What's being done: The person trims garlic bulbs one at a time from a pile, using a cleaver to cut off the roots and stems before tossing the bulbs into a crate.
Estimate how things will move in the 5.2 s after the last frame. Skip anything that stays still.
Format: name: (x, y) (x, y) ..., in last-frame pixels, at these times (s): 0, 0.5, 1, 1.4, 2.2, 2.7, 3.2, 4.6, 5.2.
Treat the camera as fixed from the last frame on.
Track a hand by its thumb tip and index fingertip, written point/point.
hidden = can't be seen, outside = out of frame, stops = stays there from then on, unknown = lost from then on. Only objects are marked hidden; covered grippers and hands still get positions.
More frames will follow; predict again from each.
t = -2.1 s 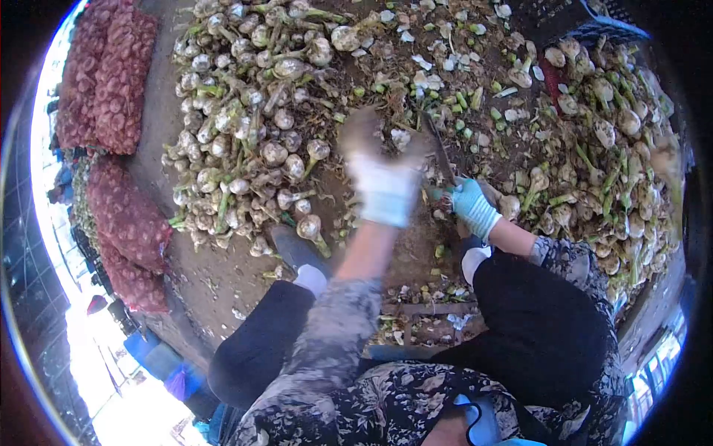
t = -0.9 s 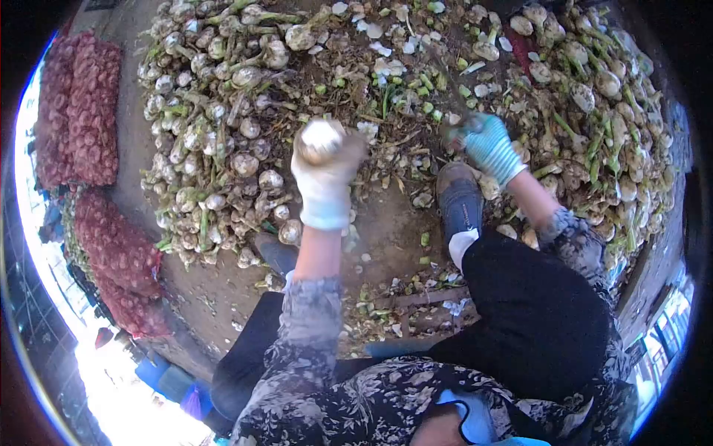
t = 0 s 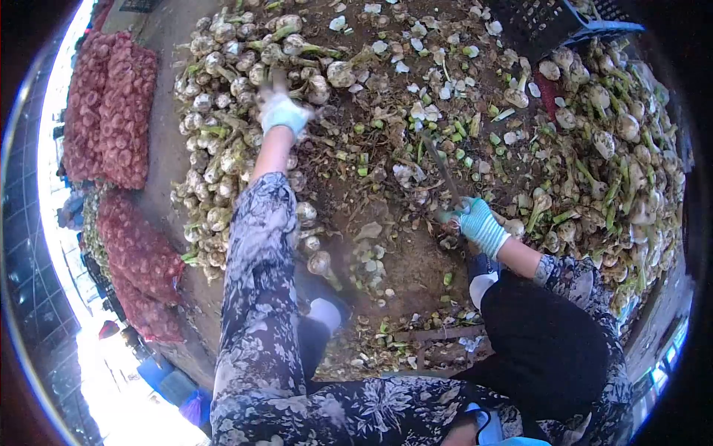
steel cleaver: (441, 167) (452, 171) (418, 216) (400, 230) (457, 143) (450, 163) (445, 178) (467, 150) (425, 173)
large dirty garlic bulb: hidden (395, 186) (420, 182) (408, 198) (352, 180) (365, 159) hidden hidden hidden
large pale garlic bulb: hidden (353, 131) (353, 131) (353, 131) (353, 131) (350, 126) (348, 122) (417, 286) (357, 165)
left hand: (308, 110)/(276, 82) (399, 220)/(372, 191) (433, 207)/(415, 170) (398, 207)/(395, 179) (348, 178)/(361, 163) (372, 179)/(411, 151) (367, 134)/(332, 121) (405, 259)/(390, 205) (344, 159)/(366, 150)
right hand: (444, 214)/(449, 211) (447, 210)/(455, 210) (462, 232)/(465, 215) (458, 244)/(455, 226) (445, 211)/(454, 199) (422, 229)/(426, 220) (438, 210)/(451, 210) (496, 187)/(499, 181) (416, 223)/(422, 215)

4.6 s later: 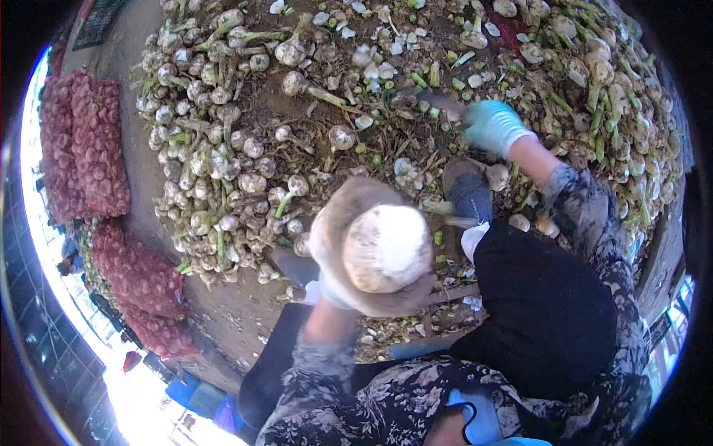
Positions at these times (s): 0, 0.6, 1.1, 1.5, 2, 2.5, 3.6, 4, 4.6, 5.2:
steel cleaver: (429, 100) (384, 130) (417, 122) (436, 116) (359, 173) (378, 115) (384, 145) (443, 99) (361, 167) (375, 183)
large pale garlic bulb: (387, 248) (309, 134) hidden hidden hidden hidden hidden hidden hidden hidden
garlic bulb with dry stem: (294, 84) (294, 84) (294, 84) (306, 88) (353, 144) (351, 139) (295, 156) hidden hidden hidden
garlic bulb with green stem: (342, 137) (342, 137) (342, 137) (342, 137) (342, 137) (342, 137) (342, 137) (342, 137) (352, 142) (353, 166)
left hand: (360, 219)/(337, 166) (288, 132)/(311, 118) (371, 61)/(332, 70) (324, 99)/(308, 86) (367, 159)/(354, 137) (380, 147)/(350, 124) (262, 153)/(288, 119) (325, 139)/(297, 138) (367, 159)/(341, 129) (386, 184)/(343, 152)
right hand: (467, 132)/(471, 126) (384, 183)/(389, 174) (412, 167)/(423, 169) (428, 145)/(447, 144) (424, 176)/(419, 158) (421, 161)/(430, 148) (381, 174)/(390, 176) (431, 143)/(438, 144) (419, 175)/(423, 159) (430, 184)/(426, 165)

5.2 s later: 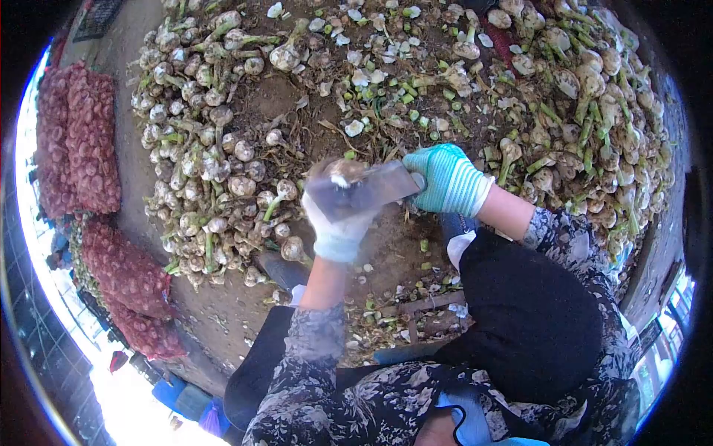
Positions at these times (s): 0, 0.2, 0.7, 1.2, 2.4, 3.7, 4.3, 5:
steel cleaver: (362, 190) (426, 88) (389, 139) (396, 121) outside (420, 33) (392, 108) (362, 201)
garlic bulb with green stem: (340, 173) (302, 157) (286, 132) hidden hidden hidden hidden hidden
large white garlic bulb: hidden hidden hidden hidden hidden (275, 187) (281, 161) (356, 170)
left hand: (372, 191)/(331, 159) (347, 162)/(327, 139) (269, 125)/(295, 115) (285, 138)/(274, 149) (209, 193)/(178, 194) (226, 183)/(231, 159) (285, 185)/(276, 152) (377, 204)/(344, 156)
right hand: (416, 192)/(413, 174) (430, 127)/(443, 125) (383, 175)/(386, 179) (398, 165)/(410, 161) outside (420, 99)/(420, 89) (416, 158)/(419, 134) (426, 199)/(420, 181)

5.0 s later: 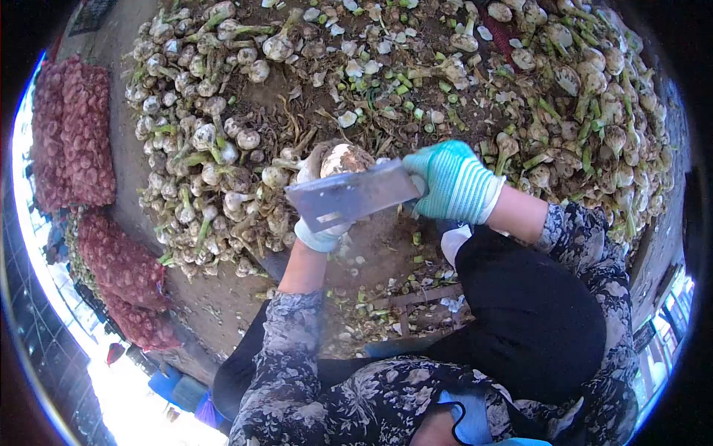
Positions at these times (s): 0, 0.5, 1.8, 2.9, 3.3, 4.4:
steel cleaver: (352, 194) (387, 121) (343, 182) (376, 117) (342, 192) hidden
large white garlic bulb: (346, 163) (293, 117) hidden hidden hidden hidden
large white garlic bulb: hidden hidden (342, 152) (334, 156) (336, 162) (352, 91)
left hand: (366, 197)/(334, 148) (273, 114)/(288, 111) (365, 189)/(331, 139) (361, 164)/(320, 139) (360, 189)/(326, 151) (317, 122)/(344, 97)
right hand: (418, 193)/(412, 174) (371, 189)/(379, 184) (400, 194)/(399, 173) (409, 162)/(413, 143) (399, 194)/(394, 178) (393, 178)/(394, 181)

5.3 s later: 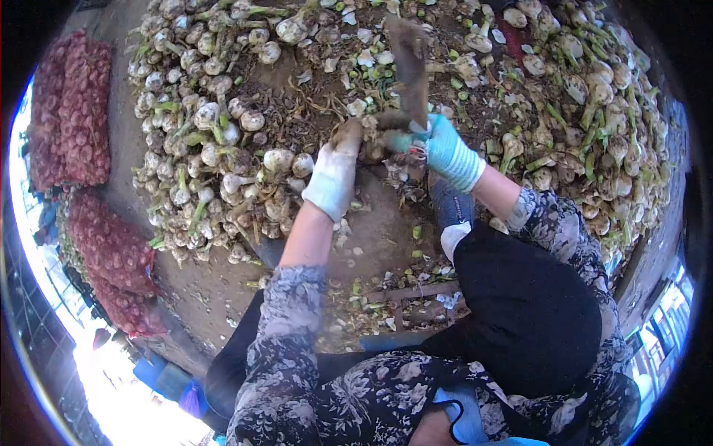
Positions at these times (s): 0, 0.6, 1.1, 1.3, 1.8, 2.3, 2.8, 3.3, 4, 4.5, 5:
steel cleaver: (409, 69) (391, 83) (354, 180) (350, 182) (420, 80) (393, 131) (419, 114) (418, 109) (395, 128) (351, 183) (419, 87)
small brownish garlic bulb: (365, 136) (376, 140) (357, 149) (353, 156) (332, 129) (301, 126) hidden hidden hidden hidden hidden
garlic bulb with curved green stem: (302, 165) (302, 165) (302, 165) (302, 165) (302, 165) (302, 165) (302, 165) (302, 165) (332, 139) (345, 156) (323, 118)
left hand: (362, 134)/(363, 124) (387, 160)/(367, 126) (375, 168)/(351, 134) (373, 175)/(344, 143) (335, 130)/(338, 114) (296, 129)/(314, 111) (314, 168)/(299, 159) (326, 175)/(301, 185) (335, 145)/(324, 134) (362, 174)/(344, 152) (329, 120)/(335, 117)
right hand: (394, 136)/(393, 129) (407, 138)/(409, 136) (415, 186)/(409, 165) (414, 186)/(407, 168) (424, 131)/(430, 125) (390, 174)/(395, 176) (418, 154)/(424, 155) (417, 150)/(419, 152) (412, 170)/(422, 159) (412, 193)/(409, 173) (423, 144)/(427, 135)

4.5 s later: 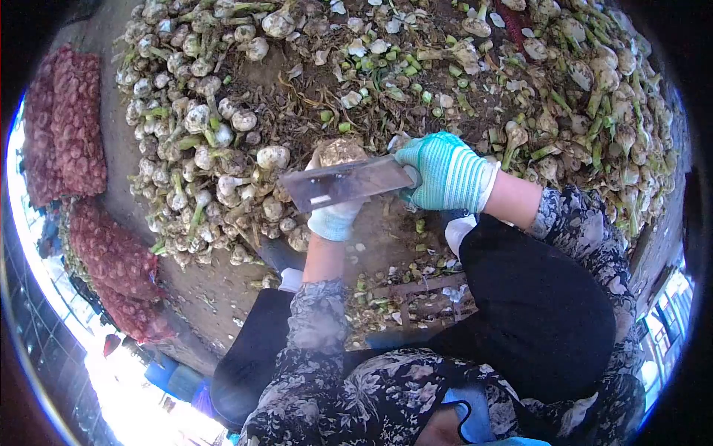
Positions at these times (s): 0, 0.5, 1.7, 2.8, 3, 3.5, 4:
steel cleaver: (348, 183) (415, 76) (403, 106) (413, 90) (412, 75) (405, 92) (400, 104)
garlic bulb with curved green stem: (340, 154) (312, 117) hidden hidden hidden hidden hidden
round garlic bulb with stem: (244, 120) (244, 120) (292, 100) (348, 136) (314, 94) (436, 57) hidden
plump cream garlic bulb: (272, 157) (272, 157) (272, 157) (272, 157) (272, 157) (272, 157) (287, 161)
left hand: (359, 173)/(339, 149) (319, 119)/(325, 115) (301, 120)/(284, 100) (374, 143)/(359, 110) (303, 92)/(313, 92) (383, 84)/(406, 69) (310, 160)/(294, 147)
right hand: (413, 191)/(409, 169) (422, 137)/(427, 127) (399, 144)/(410, 131) (439, 131)/(453, 127) (404, 143)/(412, 139) (394, 172)/(400, 167) (407, 145)/(411, 149)

